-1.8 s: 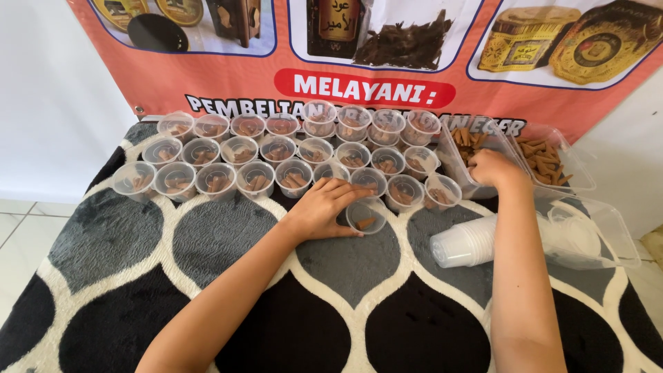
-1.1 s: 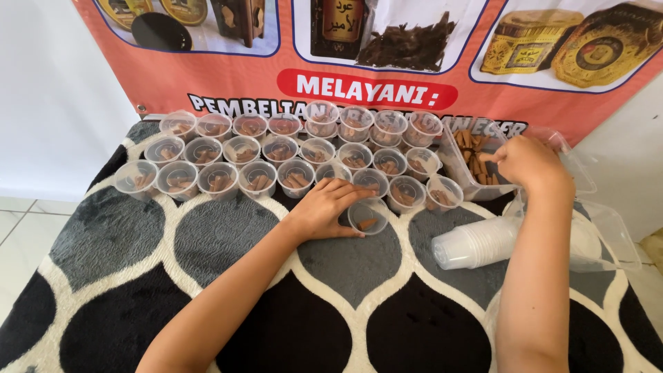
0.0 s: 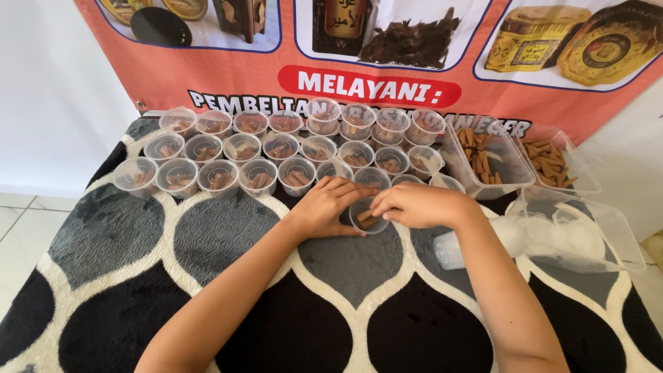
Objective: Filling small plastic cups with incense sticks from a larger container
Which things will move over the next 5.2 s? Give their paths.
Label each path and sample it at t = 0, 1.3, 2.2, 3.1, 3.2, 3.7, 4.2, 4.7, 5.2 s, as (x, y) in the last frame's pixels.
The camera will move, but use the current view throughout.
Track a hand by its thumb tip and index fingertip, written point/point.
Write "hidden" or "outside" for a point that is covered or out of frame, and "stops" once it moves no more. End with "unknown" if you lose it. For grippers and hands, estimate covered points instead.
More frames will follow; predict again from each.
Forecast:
right hand: (388, 214)/(376, 220) (377, 223)/(373, 224) (469, 152)/(456, 154) (472, 161)/(474, 160) (471, 163)/(472, 166) (469, 178)/(473, 168) (485, 185)/(473, 182) (483, 186)/(473, 186) (478, 172)/(483, 177)

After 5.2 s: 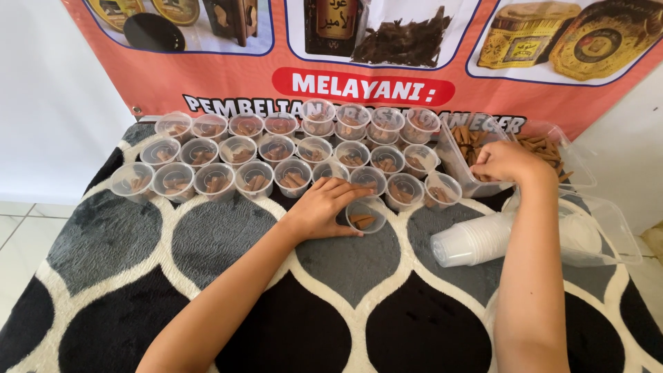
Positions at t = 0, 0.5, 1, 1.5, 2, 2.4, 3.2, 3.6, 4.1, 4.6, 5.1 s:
brown incense cone: (479, 168) (474, 159) (437, 169) (392, 195) (361, 217) (361, 219) (365, 218) stops
right hand: (473, 169)/(479, 174) (469, 170)/(466, 168) (440, 184)/(422, 167) (394, 210)/(370, 189) (372, 223)/(350, 210) (372, 225)/(359, 219) (377, 221)/(360, 212) (376, 225)/(366, 220) (443, 169)/(431, 163) (496, 164)/(482, 168) (486, 174)/(472, 180)

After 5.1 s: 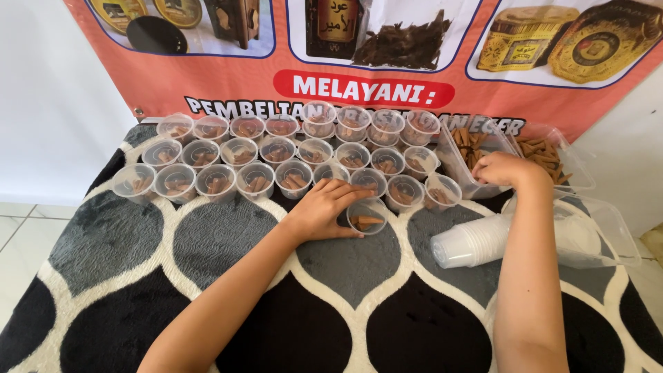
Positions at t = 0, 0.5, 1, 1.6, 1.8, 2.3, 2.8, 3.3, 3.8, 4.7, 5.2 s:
right hand: (486, 176)/(472, 182) (489, 180)/(484, 184) (483, 183)/(472, 178) (476, 185)/(470, 180) (475, 182)/(470, 180) (476, 183)/(470, 181) (474, 183)/(469, 179) (478, 180)/(473, 178) (477, 179)/(475, 175) (481, 180)/(475, 184) (486, 174)/(481, 179)

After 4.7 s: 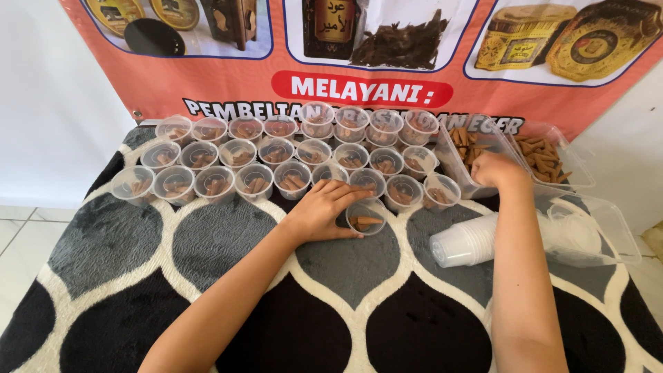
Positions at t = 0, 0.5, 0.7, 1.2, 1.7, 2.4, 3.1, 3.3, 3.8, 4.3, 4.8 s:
brown incense cone: hidden hidden hidden (409, 182) (379, 204) (368, 218) stops
right hand: (481, 179)/(474, 183) (486, 173)/(480, 179) (488, 170)/(482, 175) (409, 195)/(399, 197) (378, 213)/(373, 216) (378, 219)/(371, 224) (378, 224)/(367, 225) (377, 224)/(367, 224) (371, 221)/(366, 225) (372, 222)/(367, 222) (433, 166)/(432, 163)

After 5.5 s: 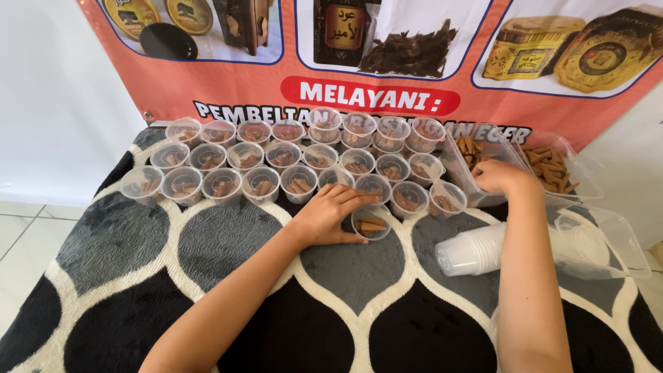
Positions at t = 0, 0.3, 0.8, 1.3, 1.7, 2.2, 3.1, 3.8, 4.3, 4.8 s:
brown incense cone: hidden hidden hidden hidden hidden hidden hidden (471, 162) (437, 173) (417, 185)
right hand: (470, 185)/(477, 172) (461, 191)/(474, 172) (479, 189)/(474, 191) (478, 188)/(473, 188) (482, 186)/(476, 191) (487, 183)/(479, 188) (494, 177)/(477, 184) (468, 168)/(462, 174) (435, 182)/(431, 185) (417, 197)/(409, 198)

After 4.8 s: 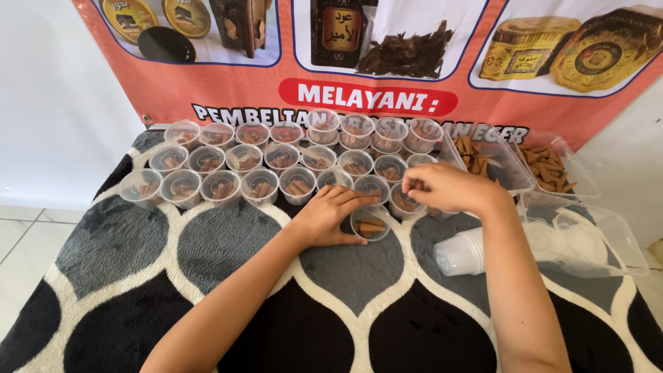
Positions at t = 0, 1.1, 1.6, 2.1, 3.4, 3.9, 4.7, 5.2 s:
brown incense cone: (415, 185) (374, 224) stops
clear round plastic lid: hidden hidden hidden hidden hidden (553, 227) (541, 202) (402, 206)
right hand: (415, 198)/(408, 199) (376, 235)/(373, 237) (378, 232)/(368, 233) (392, 220)/(374, 214) (515, 213)/(546, 216) (532, 224)/(539, 218) (518, 190)/(532, 176) (397, 227)/(409, 229)

